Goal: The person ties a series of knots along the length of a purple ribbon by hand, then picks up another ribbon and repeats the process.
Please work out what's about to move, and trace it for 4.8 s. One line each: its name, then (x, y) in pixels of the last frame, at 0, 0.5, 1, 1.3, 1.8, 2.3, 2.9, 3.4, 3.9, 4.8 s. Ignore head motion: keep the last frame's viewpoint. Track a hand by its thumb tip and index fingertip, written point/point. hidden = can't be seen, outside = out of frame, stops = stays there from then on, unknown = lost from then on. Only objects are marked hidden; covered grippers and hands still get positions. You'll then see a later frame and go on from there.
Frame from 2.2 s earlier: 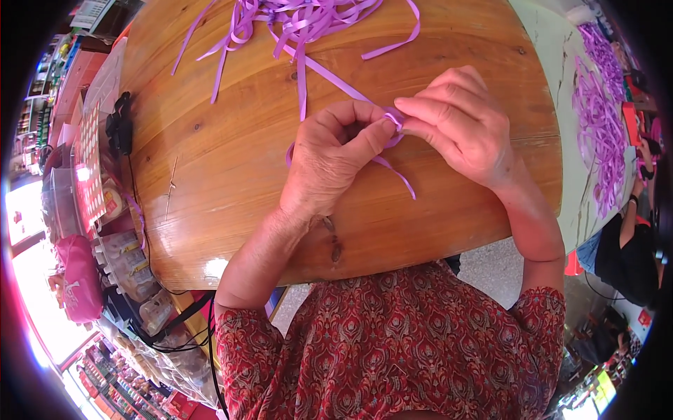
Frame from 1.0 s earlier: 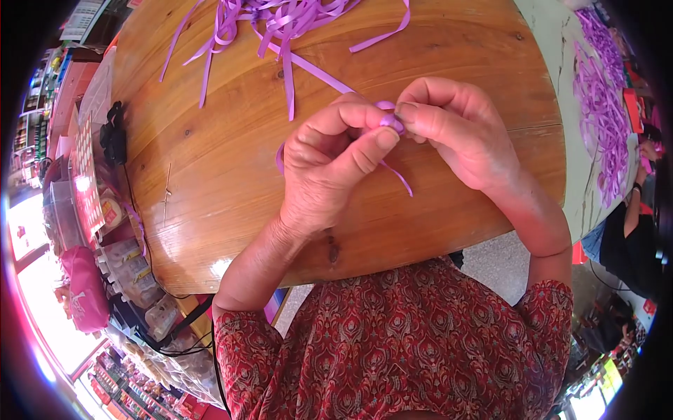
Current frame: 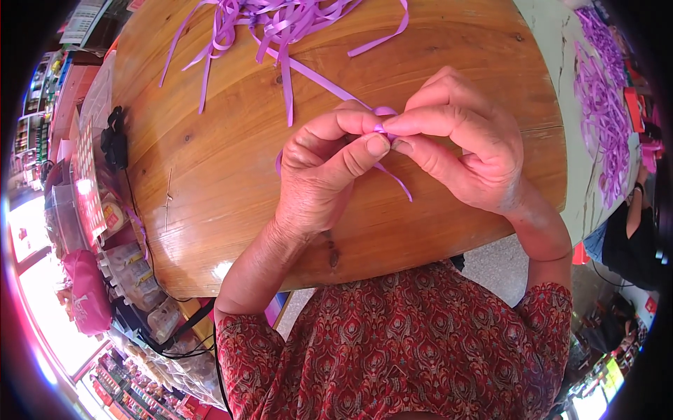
left hand: (376, 147)/(380, 125) (377, 149)/(381, 129) (380, 150)/(380, 126) (377, 148)/(377, 124) (383, 154)/(386, 128) (384, 148)/(384, 125) (362, 132)/(373, 120) (373, 135)/(379, 126) stops
right hand: (404, 140)/(397, 125) (408, 142)/(404, 129) (411, 137)/(400, 119) (408, 144)/(401, 128) (411, 145)/(411, 135) (411, 136)/(410, 128) (421, 108)/(413, 98) (399, 149)/(394, 112) (410, 130)/(411, 120) (420, 112)/(410, 100)

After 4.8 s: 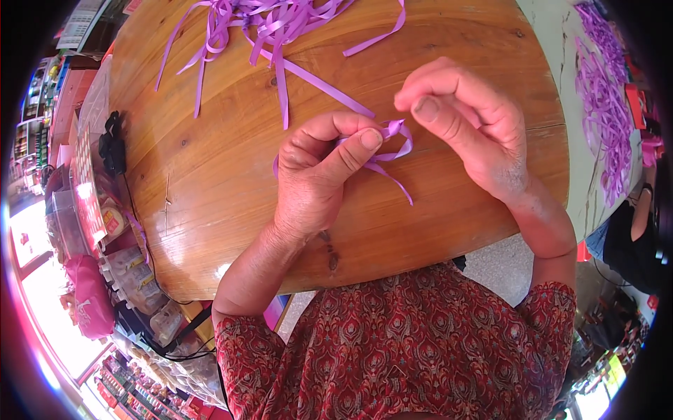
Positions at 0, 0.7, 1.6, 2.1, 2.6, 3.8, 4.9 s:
purple satin ribbon: (394, 129) (384, 161) (376, 130) (378, 122) (376, 126) (360, 110) (372, 133)
left hand: (368, 137)/(375, 130) (379, 138)/(387, 132) (360, 133)/(360, 130) (355, 128)/(359, 124) (354, 128)/(354, 125) (331, 119)/(330, 115) (368, 138)/(367, 125)
right hand: (419, 114)/(408, 102) (410, 153)/(398, 125) (411, 142)/(408, 119) (407, 134)/(390, 88) (411, 133)/(401, 115) (408, 110)/(398, 83) (391, 147)/(361, 125)

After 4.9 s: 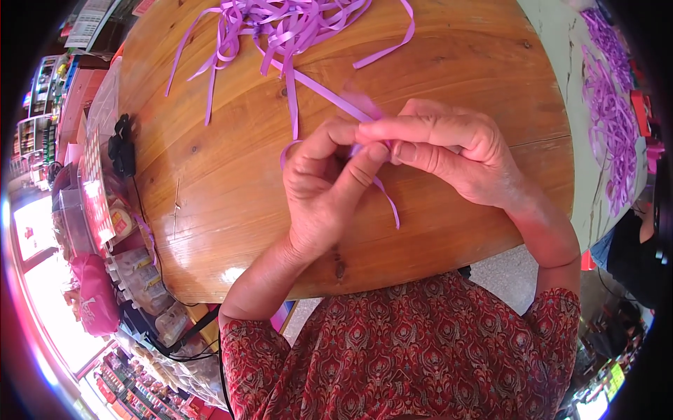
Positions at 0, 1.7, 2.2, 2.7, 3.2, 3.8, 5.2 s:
purple satin ribbon: (381, 147) (383, 129) (382, 131) (379, 137) (386, 148) (382, 140) (389, 143)
left hand: (376, 151)/(376, 138) (377, 145)/(376, 131) (389, 146)/(384, 137) (380, 145)/(384, 139) (380, 145)/(386, 141) (378, 140)/(378, 136) (381, 152)/(387, 142)
right hand: (399, 160)/(370, 140) (407, 148)/(381, 126) (402, 148)/(388, 128) (403, 155)/(386, 134) (414, 153)/(388, 132) (409, 136)/(404, 119) (412, 144)/(407, 125)

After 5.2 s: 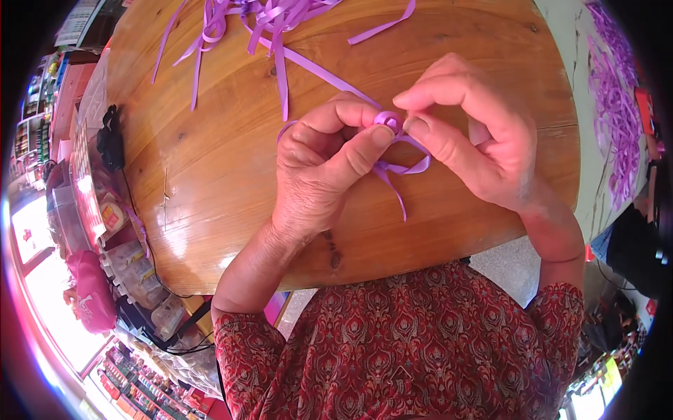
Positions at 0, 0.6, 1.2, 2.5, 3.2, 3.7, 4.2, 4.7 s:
purple satin ribbon: (388, 123) (390, 129) (388, 123) (381, 164) (384, 129) stops
left hand: (379, 133)/(386, 122) (384, 140)/(392, 128) (381, 137)/(382, 122) (373, 134)/(380, 126) (362, 130)/(365, 124) (355, 122)/(353, 116) (364, 127)/(371, 119) (358, 125)/(357, 125)
right hand: (414, 124)/(409, 103) (417, 130)/(411, 128) (414, 124)/(412, 122) (409, 154)/(383, 109) (416, 136)/(415, 116) (406, 136)/(391, 79) (402, 143)/(389, 101) (409, 145)/(418, 132)

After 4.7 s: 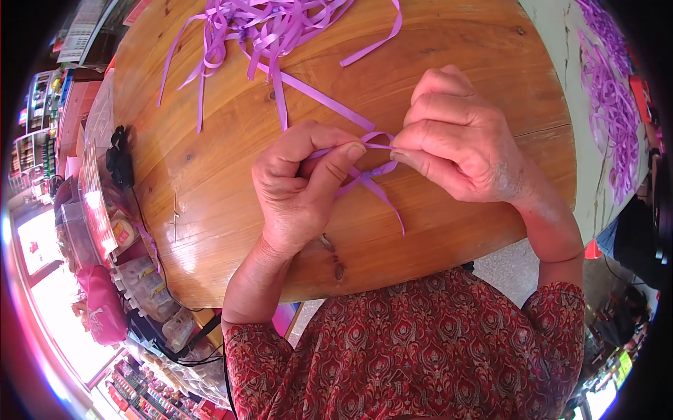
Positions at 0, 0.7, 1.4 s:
purple satin ribbon: (374, 146) (357, 151) (361, 133)
left hand: (352, 145)/(351, 145) (331, 130)/(330, 127) (299, 115)/(300, 115)
right hand: (401, 161)/(407, 149) (398, 140)/(386, 95) (395, 112)/(389, 91)

